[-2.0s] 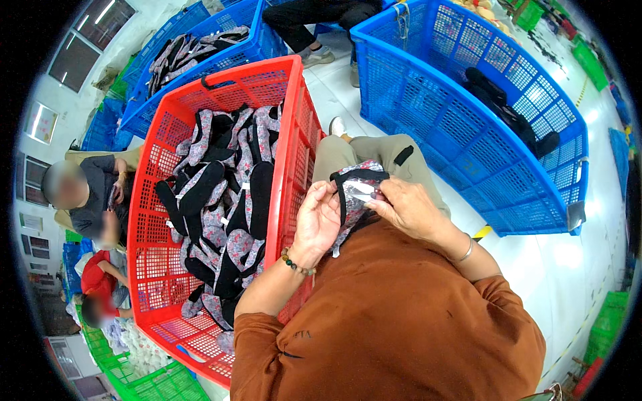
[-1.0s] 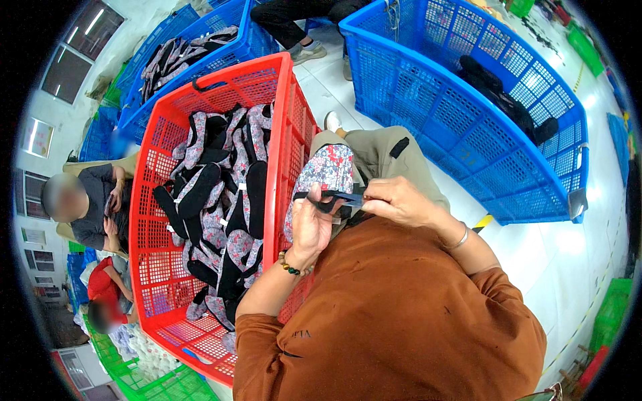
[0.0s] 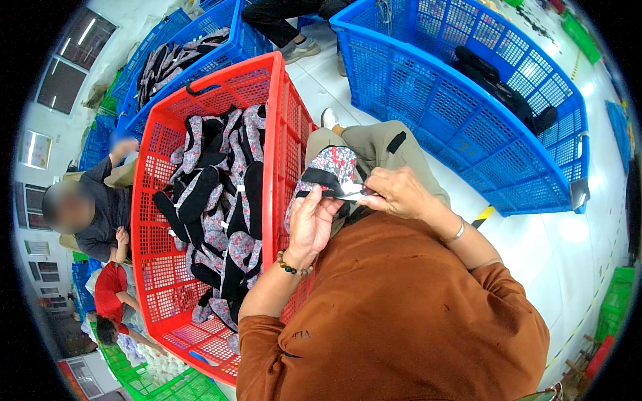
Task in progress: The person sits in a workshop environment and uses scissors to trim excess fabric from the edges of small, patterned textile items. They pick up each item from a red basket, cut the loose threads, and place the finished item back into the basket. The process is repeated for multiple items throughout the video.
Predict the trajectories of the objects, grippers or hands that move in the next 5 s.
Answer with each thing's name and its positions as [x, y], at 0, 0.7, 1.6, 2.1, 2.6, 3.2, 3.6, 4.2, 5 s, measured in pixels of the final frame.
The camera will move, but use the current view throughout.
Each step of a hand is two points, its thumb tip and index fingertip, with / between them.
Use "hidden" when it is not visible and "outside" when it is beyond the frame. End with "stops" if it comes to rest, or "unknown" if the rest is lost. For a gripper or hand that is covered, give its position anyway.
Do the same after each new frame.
small thread-snip scissors: [360, 192] [360, 196] [354, 189] [356, 192] [358, 191] [359, 184] [357, 187] [359, 191] [357, 171]
left hand: [312, 186]/[325, 183] [314, 186]/[322, 181] [319, 185]/[330, 179] [322, 186]/[332, 180] [324, 188]/[331, 180] [324, 185]/[333, 181] [322, 184]/[332, 181] [325, 187]/[336, 183] [325, 188]/[338, 188]
right hand: [363, 203]/[374, 191] [360, 207]/[375, 193] [352, 198]/[368, 191] [358, 200]/[368, 190] [360, 199]/[371, 193] [361, 191]/[376, 189] [359, 196]/[372, 188] [362, 195]/[373, 193] [355, 173]/[360, 166]

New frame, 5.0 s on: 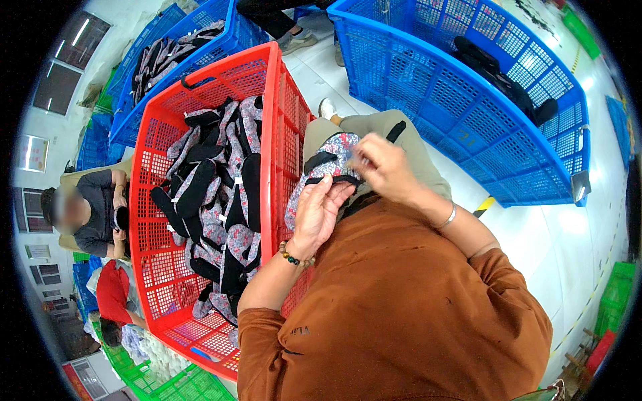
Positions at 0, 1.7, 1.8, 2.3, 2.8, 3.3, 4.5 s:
floral slipper with black sole: [327, 166] [317, 164] [317, 164] [318, 167] [343, 192] [333, 135] [314, 179]
small thread-snip scissors: [357, 160] [340, 178] [340, 178] [348, 152] [354, 159] [382, 146] [368, 164]
left hand: [324, 178]/[338, 179] [296, 169]/[298, 176] [297, 170]/[299, 176] [299, 173]/[304, 173] [362, 238]/[376, 225] [344, 201]/[344, 177] [292, 206]/[307, 152]
right hand: [355, 163]/[360, 155] [339, 191]/[353, 170] [337, 191]/[351, 170] [346, 164]/[359, 159] [361, 177]/[341, 165] [364, 182]/[357, 134] [362, 173]/[370, 155]

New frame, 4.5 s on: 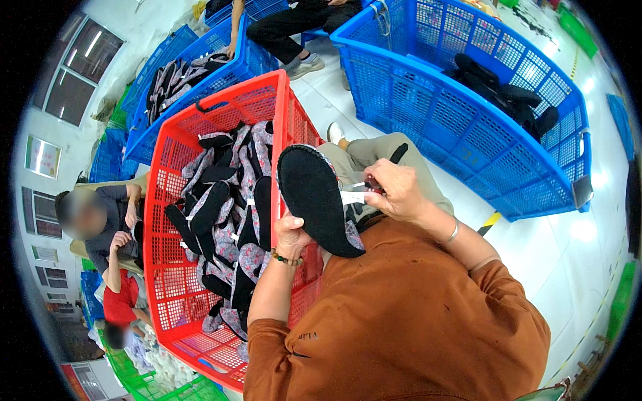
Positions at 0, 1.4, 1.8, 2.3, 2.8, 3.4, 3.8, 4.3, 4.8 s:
floral slipper with black sole: [319, 200] [318, 202] [312, 179] [341, 183] [361, 172] [354, 178] [332, 190] [338, 180] [335, 221]
small thread-snip scissors: [366, 185] [339, 180] [375, 152] [391, 137] [421, 127] [414, 145] [358, 169] [382, 145] [359, 181]
left hand: [299, 225]/[313, 176] [296, 221]/[313, 176] [321, 197]/[311, 181] [351, 213]/[345, 196] [309, 191]/[310, 184] [321, 195]/[321, 192] [322, 202]/[306, 187] [326, 195]/[313, 174] [337, 212]/[332, 190]
right hand: [361, 194]/[369, 178] [338, 187]/[346, 173] [371, 162]/[374, 159] [376, 165]/[374, 154] [403, 148]/[402, 140] [393, 153]/[404, 134] [348, 177]/[345, 166] [355, 165]/[364, 152] [362, 187]/[364, 177]

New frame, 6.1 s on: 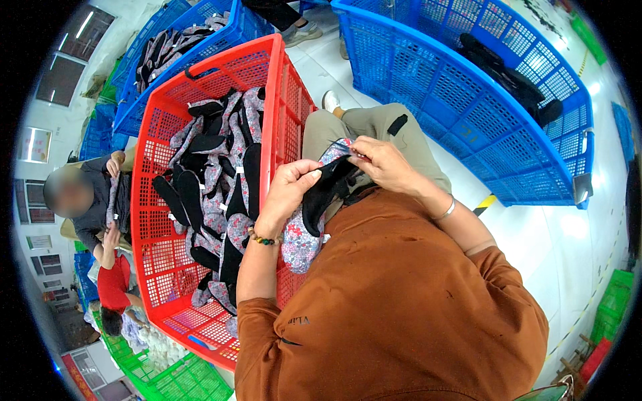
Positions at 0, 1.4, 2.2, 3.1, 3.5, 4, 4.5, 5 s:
floral slipper with black sole: [316, 200] [321, 168] [324, 201] hidden hidden hidden hidden hidden
floral slipper with black sole: hidden hidden hidden hidden [263, 238] [228, 187] [336, 174] [338, 177]
small thread-snip scissors: [354, 152] [411, 133] [416, 109] [386, 126] [372, 127] [361, 147] [372, 171] [370, 150]
left hand: [318, 173]/[325, 171] [297, 194]/[314, 173] [300, 209]/[314, 195] [250, 238]/[243, 243] [263, 247]/[262, 246] [220, 205]/[216, 208] [306, 146]/[320, 141] [297, 161]/[320, 153]
right hand: [353, 161]/[354, 153] [390, 138]/[397, 125] [398, 119]/[401, 122] [378, 134]/[382, 144] [365, 138]/[370, 146] [352, 153]/[350, 151] [344, 200]/[344, 136] [353, 181]/[340, 139]

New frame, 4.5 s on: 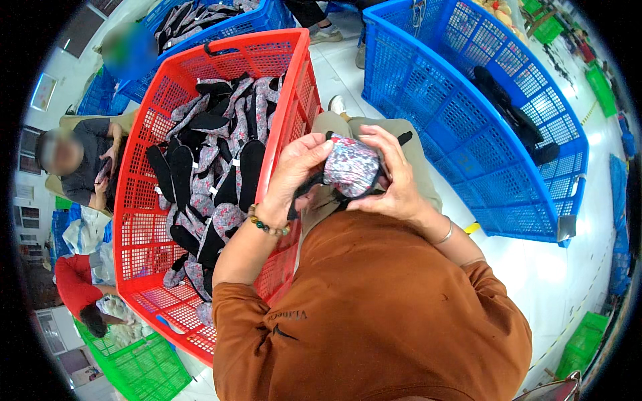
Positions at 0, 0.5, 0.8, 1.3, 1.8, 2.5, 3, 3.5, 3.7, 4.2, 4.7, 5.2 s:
floral slipper with black sole: [348, 172] [347, 176] [345, 161] [307, 138] [313, 138] [326, 146] [326, 149] [322, 147] [322, 146] [317, 149] [324, 148] [342, 178]
small thread-snip scissors: [383, 175] [382, 156] [380, 139] [372, 131] [352, 157] [349, 169] [351, 168] [375, 139] [363, 158] [354, 166] [338, 168] [368, 146]
left hand: [325, 140]/[338, 139] [311, 153]/[335, 149] [316, 159]/[329, 148] [295, 152]/[302, 151] [302, 156]/[308, 154] [314, 162]/[322, 164] [319, 163]/[329, 165] [312, 160]/[321, 162] [310, 159]/[319, 162] [289, 157]/[300, 150] [292, 159]/[306, 147] [353, 211]/[362, 199]
right hand: [351, 199]/[364, 138] [361, 183]/[354, 141] [351, 171]/[358, 123] [367, 143]/[370, 141] [351, 172]/[369, 161] [352, 178]/[369, 166] [355, 177]/[374, 171] [370, 152]/[385, 155] [351, 169]/[363, 159] [347, 174]/[358, 153] [337, 180]/[349, 165] [374, 150]/[358, 146]

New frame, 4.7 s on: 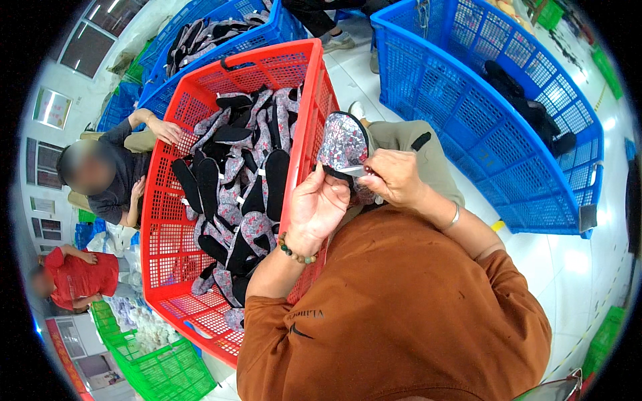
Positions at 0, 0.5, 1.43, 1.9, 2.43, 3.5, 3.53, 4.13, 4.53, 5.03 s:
floral slipper with black sole: [345, 152] [363, 180] [332, 150] [341, 153] [342, 163] [343, 167] [343, 168] [335, 169] [320, 168] [315, 174]
small thread-snip scissors: [359, 170] [387, 148] [387, 160] [374, 134] [377, 139] [364, 135] [367, 133] [380, 134] [387, 134] [374, 130]
left hand: [316, 164]/[328, 153] [376, 211]/[384, 199] [321, 160]/[326, 144] [332, 163]/[338, 147] [326, 162]/[336, 146] [329, 171]/[340, 145] [333, 175]/[340, 145] [327, 180]/[338, 147] [299, 167]/[314, 142] [288, 164]/[306, 137]
right hand: [359, 182]/[370, 167] [393, 152]/[378, 150] [376, 176]/[374, 154] [362, 140]/[371, 130] [361, 162]/[377, 141] [362, 150]/[377, 139] [364, 147]/[379, 137] [356, 133]/[366, 133] [374, 144]/[374, 140] [362, 145]/[363, 135]

